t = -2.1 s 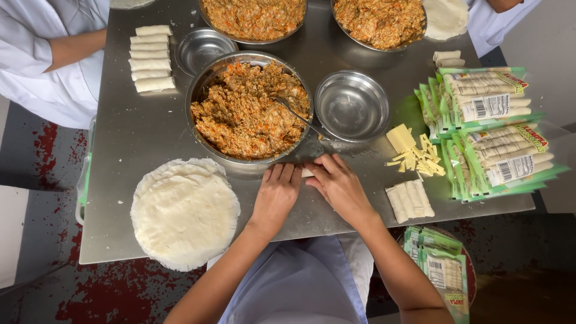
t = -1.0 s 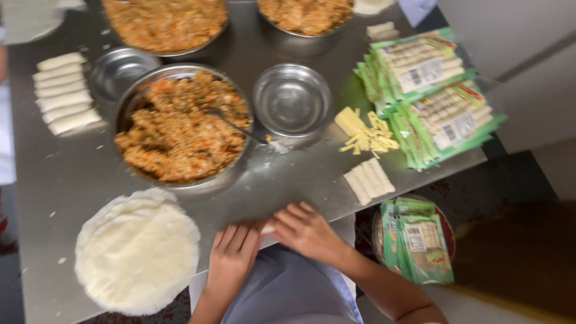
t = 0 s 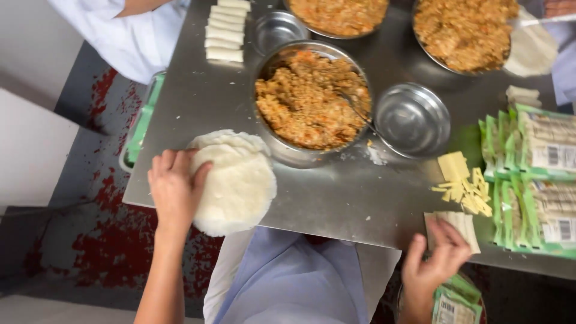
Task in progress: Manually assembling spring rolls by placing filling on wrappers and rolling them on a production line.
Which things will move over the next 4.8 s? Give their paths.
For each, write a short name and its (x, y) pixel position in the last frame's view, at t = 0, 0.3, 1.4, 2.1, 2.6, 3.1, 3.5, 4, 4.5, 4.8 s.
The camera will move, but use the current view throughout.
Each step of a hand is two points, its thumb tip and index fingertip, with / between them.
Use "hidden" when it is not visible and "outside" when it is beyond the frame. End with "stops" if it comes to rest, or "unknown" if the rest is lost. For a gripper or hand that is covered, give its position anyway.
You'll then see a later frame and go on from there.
thin spring roll wrapper: (230, 182) (226, 183) (348, 206) (337, 218) (352, 196) (350, 202) stops
metal fork: (358, 112) (358, 112) (358, 112) (358, 112) (358, 112) (358, 112) (358, 112) (358, 112) (369, 75) (375, 54)
left hand: (212, 162)/(192, 156) (193, 150)/(188, 157) (334, 207)/(328, 204) (335, 220)/(344, 204) (336, 221)/(329, 221) (320, 216)/(322, 204) (319, 196)/(323, 178) (319, 197)/(322, 177) (319, 196)/(317, 164) (319, 194)/(318, 162)
right hand: (420, 233)/(432, 220) (320, 225)/(311, 219) (380, 208)/(381, 193) (356, 240)/(359, 211) (394, 222)/(379, 218) (391, 144)/(393, 139) (338, 191)/(343, 160) (398, 153)/(408, 133) (406, 74)/(398, 75) (411, 62)/(396, 51)

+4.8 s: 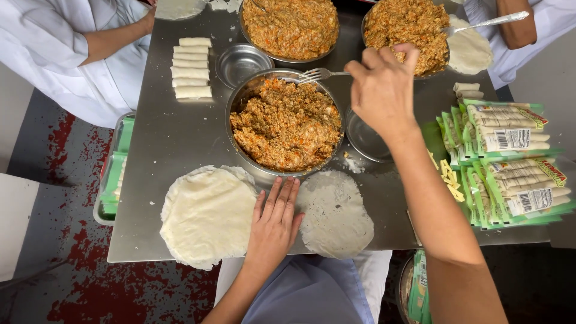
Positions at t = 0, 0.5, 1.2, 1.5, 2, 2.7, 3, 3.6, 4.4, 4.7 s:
metal fork: (330, 74) (324, 126) (323, 109) (314, 136) (326, 154) (359, 222) (365, 224) (379, 176) (347, 157) (349, 154)
left hand: (304, 212)/(297, 182) (303, 211)/(297, 183) (303, 211)/(298, 182) (303, 211)/(297, 181) (303, 211)/(299, 182) (321, 251)/(318, 231) (326, 251)/(323, 246) stops
right hand: (363, 78)/(349, 71) (348, 116)/(343, 130) (341, 107)/(343, 122) (333, 146)/(330, 157) (349, 157)/(345, 169) (374, 222)/(367, 214) (385, 226)/(382, 216) (387, 178)/(395, 184) (367, 154)/(364, 167) (361, 150)/(361, 155)

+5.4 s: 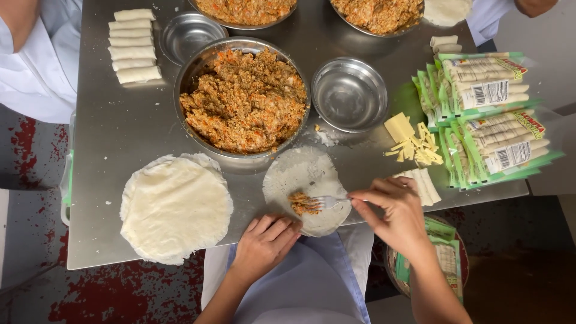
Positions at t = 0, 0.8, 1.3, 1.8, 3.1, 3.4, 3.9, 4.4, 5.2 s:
metal fork: (335, 200) (336, 202) (331, 200) (337, 198) (318, 184) (323, 184) (325, 155) (337, 183) (337, 183)
right hand: (352, 200)/(349, 195) (355, 201)/(354, 202) (348, 199)/(347, 200) (356, 197)/(356, 199) (331, 183)/(324, 177) (340, 178)/(331, 173) (343, 153)/(336, 144) (355, 180)/(356, 183) (350, 182)/(347, 177)

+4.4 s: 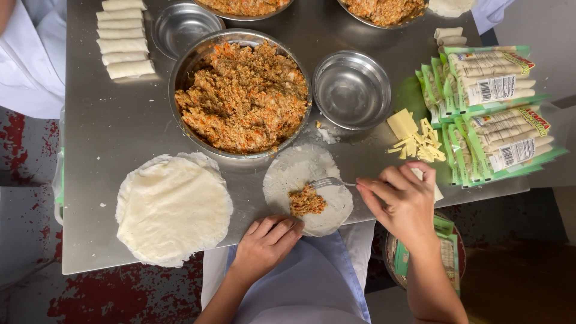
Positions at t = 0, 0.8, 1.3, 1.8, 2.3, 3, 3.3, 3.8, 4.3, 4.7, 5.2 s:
metal fork: (338, 183) (338, 182) (318, 147) (290, 101) stops
thin cheese strip: hidden hidden hidden hidden hidden hidden hidden (395, 150) (377, 166) (303, 209) (308, 208)
right hand: (357, 181)/(359, 184) (352, 182)/(349, 176) (311, 80)/(315, 109) (452, 138)/(444, 134) (431, 150)/(429, 147) (410, 156)/(416, 143) (420, 146)/(413, 137) (397, 155)/(396, 146) (378, 167)/(381, 168) (310, 212)/(310, 203) (309, 221)/(304, 208)

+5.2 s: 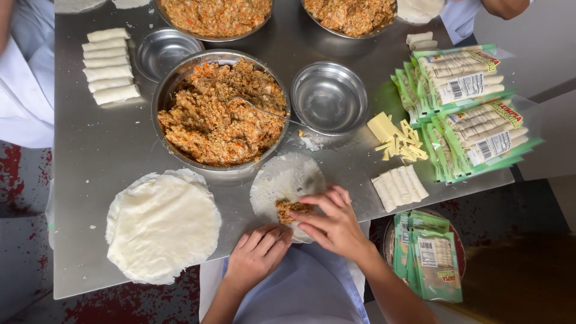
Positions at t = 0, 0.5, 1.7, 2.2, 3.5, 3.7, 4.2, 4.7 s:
left hand: (290, 239)/(289, 231) (289, 238)/(289, 231) (289, 238)/(288, 231) (289, 238)/(284, 238) (292, 215)/(291, 214) (288, 202)/(294, 196) (271, 225)/(276, 204) (281, 214)/(276, 211)
right hand: (297, 227)/(291, 214) (298, 188)/(295, 179) (275, 96)/(247, 90) (315, 224)/(313, 211) (302, 219)/(302, 211) (303, 202)/(302, 198) (311, 216)/(309, 194) (309, 201)/(315, 207)

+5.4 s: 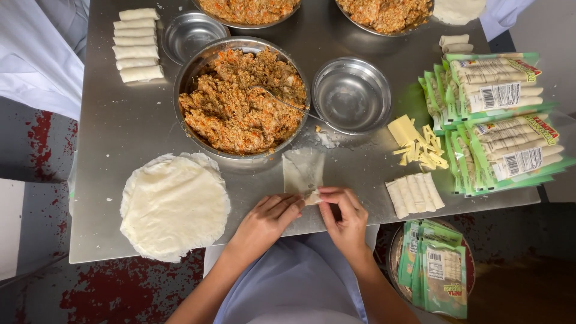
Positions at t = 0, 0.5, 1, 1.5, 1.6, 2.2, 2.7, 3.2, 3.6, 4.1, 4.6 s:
thin spring roll wrapper: (304, 180) (301, 181) (299, 177) (300, 179) (303, 178) (302, 169) (303, 162) (305, 159) (302, 176) (306, 173) (321, 214)
left hand: (299, 206)/(303, 204) (298, 201)/(293, 202) (300, 193)/(292, 188) (296, 178)/(292, 178) (298, 181)/(294, 181) (296, 171)/(292, 164) (293, 162)/(292, 157) (291, 164)/(299, 146) (301, 181)/(303, 166) (299, 181)/(306, 150) (317, 222)/(327, 189)
right hand: (319, 197)/(319, 200) (310, 200)/(308, 193) (303, 188)/(304, 185) (306, 180)/(307, 180) (307, 174)/(308, 176) (303, 171)/(307, 169) (302, 167)/(307, 161) (306, 161)/(311, 161) (306, 178)/(307, 176) (312, 176)/(308, 170) (325, 217)/(322, 208)

